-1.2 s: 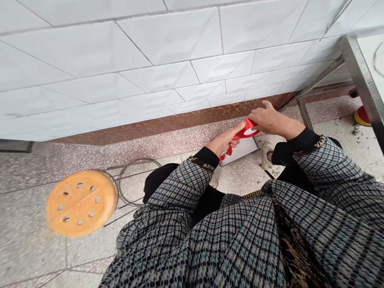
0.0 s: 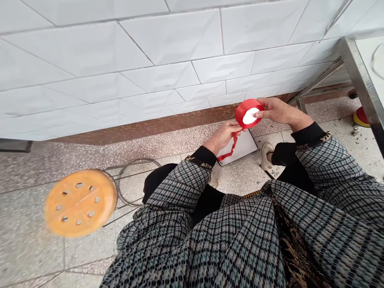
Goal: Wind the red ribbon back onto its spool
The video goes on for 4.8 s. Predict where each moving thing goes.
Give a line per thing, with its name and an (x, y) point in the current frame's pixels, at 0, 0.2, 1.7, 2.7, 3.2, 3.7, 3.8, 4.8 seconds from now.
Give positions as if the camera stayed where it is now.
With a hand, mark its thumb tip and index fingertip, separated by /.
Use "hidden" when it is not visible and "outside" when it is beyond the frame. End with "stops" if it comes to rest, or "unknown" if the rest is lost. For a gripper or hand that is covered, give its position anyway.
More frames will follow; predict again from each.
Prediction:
red ribbon spool: (250, 114) (250, 115) (251, 113) (240, 116) (238, 115) (243, 111) (247, 110) (239, 116)
left hand: (246, 126)/(243, 128) (245, 128)/(242, 129) (244, 124)/(238, 127) (224, 107)/(242, 118) (220, 107)/(243, 117) (232, 109)/(241, 119) (241, 117)/(240, 123) (227, 105)/(243, 116)
right hand: (249, 117)/(247, 111) (250, 118)/(250, 114) (250, 117)/(249, 111) (242, 123)/(240, 114) (243, 124)/(240, 114) (246, 116)/(246, 111) (249, 114)/(249, 109) (242, 121)/(243, 113)

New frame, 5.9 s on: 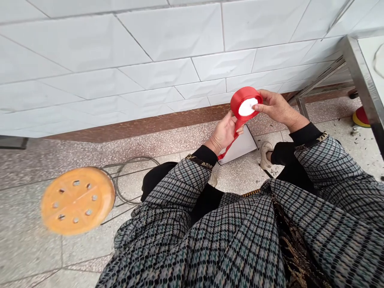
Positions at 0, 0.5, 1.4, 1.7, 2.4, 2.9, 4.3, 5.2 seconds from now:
red ribbon spool: (247, 105) (250, 113) (245, 118) (240, 112) (249, 112) (251, 117) (250, 104) (252, 119)
left hand: (237, 108)/(244, 115) (246, 124)/(241, 126) (235, 106)/(244, 120) (226, 104)/(244, 114) (245, 124)/(241, 126) (244, 125)/(240, 130) (245, 116)/(244, 125) (245, 121)/(236, 129)
right hand: (249, 108)/(246, 100) (252, 116)/(253, 109) (246, 119)/(243, 113) (241, 117)/(238, 111) (250, 116)/(248, 110) (254, 120)/(255, 117) (248, 106)/(246, 105) (255, 119)/(255, 117)

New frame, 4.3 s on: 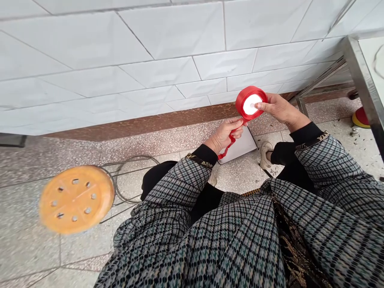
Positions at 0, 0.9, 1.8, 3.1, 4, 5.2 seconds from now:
red ribbon spool: (251, 103) (252, 118) (247, 112) (253, 114) (242, 113) (251, 126)
left hand: (245, 116)/(245, 124) (246, 121)/(236, 128) (235, 104)/(246, 118) (245, 114)/(241, 127) (229, 105)/(246, 119) (244, 113)/(247, 129)
right hand: (249, 106)/(246, 104) (255, 119)/(256, 116) (245, 114)/(246, 110) (254, 116)/(255, 114) (245, 116)/(242, 111) (254, 125)/(253, 123)

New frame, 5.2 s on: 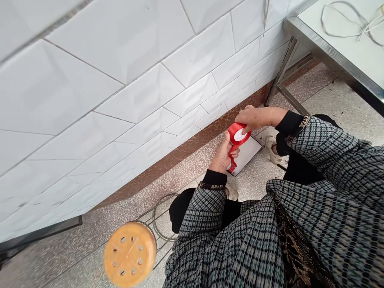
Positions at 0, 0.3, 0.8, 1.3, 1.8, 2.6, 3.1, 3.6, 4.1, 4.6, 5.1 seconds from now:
red ribbon spool: (239, 134) (231, 129) (226, 123) (232, 120) (237, 126) (242, 136) (222, 128) (229, 115) (238, 126) (240, 127) (243, 136)
left hand: (227, 127)/(238, 138) (217, 127)/(233, 133) (216, 126)/(232, 134) (234, 134)/(233, 139) (232, 132)/(229, 142) (235, 129)/(238, 141) (208, 129)/(229, 134) (232, 133)/(231, 138) (237, 138)/(232, 141) (236, 140)/(228, 145) (231, 129)/(236, 143)
right hand: (242, 132)/(241, 130) (232, 130)/(233, 126) (229, 125)/(225, 123) (234, 121)/(231, 118) (239, 125)/(239, 122) (243, 134)/(241, 132) (227, 131)/(223, 126) (230, 120)/(224, 116) (242, 125)/(241, 122) (244, 126)/(244, 125) (246, 133)/(245, 132)

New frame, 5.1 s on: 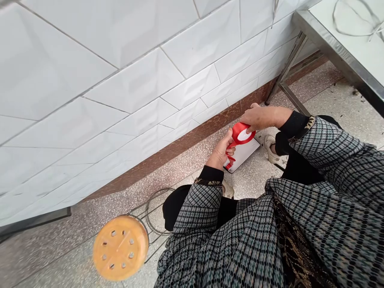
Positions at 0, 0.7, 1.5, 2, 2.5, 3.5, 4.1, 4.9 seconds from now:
red ribbon spool: (243, 134) (242, 136) (227, 119) (236, 125) (238, 127) (223, 124) (229, 115) (243, 135)
left hand: (231, 126)/(235, 140) (236, 126)/(233, 141) (219, 122)/(230, 133) (225, 123)/(231, 136) (223, 122)/(235, 138) (207, 124)/(228, 129) (233, 131)/(230, 137) (226, 126)/(234, 142)
right hand: (246, 131)/(245, 130) (245, 134)/(245, 132) (229, 123)/(224, 117) (240, 126)/(238, 123) (242, 127)/(240, 124) (226, 127)/(223, 123) (230, 118)/(227, 114) (244, 135)/(244, 133)

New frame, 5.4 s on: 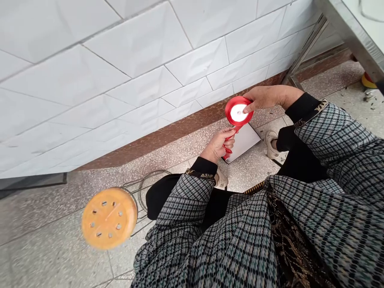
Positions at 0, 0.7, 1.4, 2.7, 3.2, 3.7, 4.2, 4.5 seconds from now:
red ribbon spool: (239, 111) (239, 123) (223, 116) (219, 120) (219, 113) (229, 105) (233, 111) (234, 112)
left hand: (238, 130)/(235, 133) (227, 115)/(234, 130) (206, 113)/(219, 129) (203, 114)/(223, 121) (206, 111)/(224, 118) (231, 123)/(230, 126) (232, 126)/(229, 135) (231, 127)/(226, 135)
right hand: (244, 112)/(241, 110) (242, 121)/(245, 118) (221, 114)/(225, 112) (222, 117)/(222, 114) (217, 117)/(218, 113) (225, 109)/(227, 107) (234, 113)/(234, 109) (235, 116)/(235, 111)

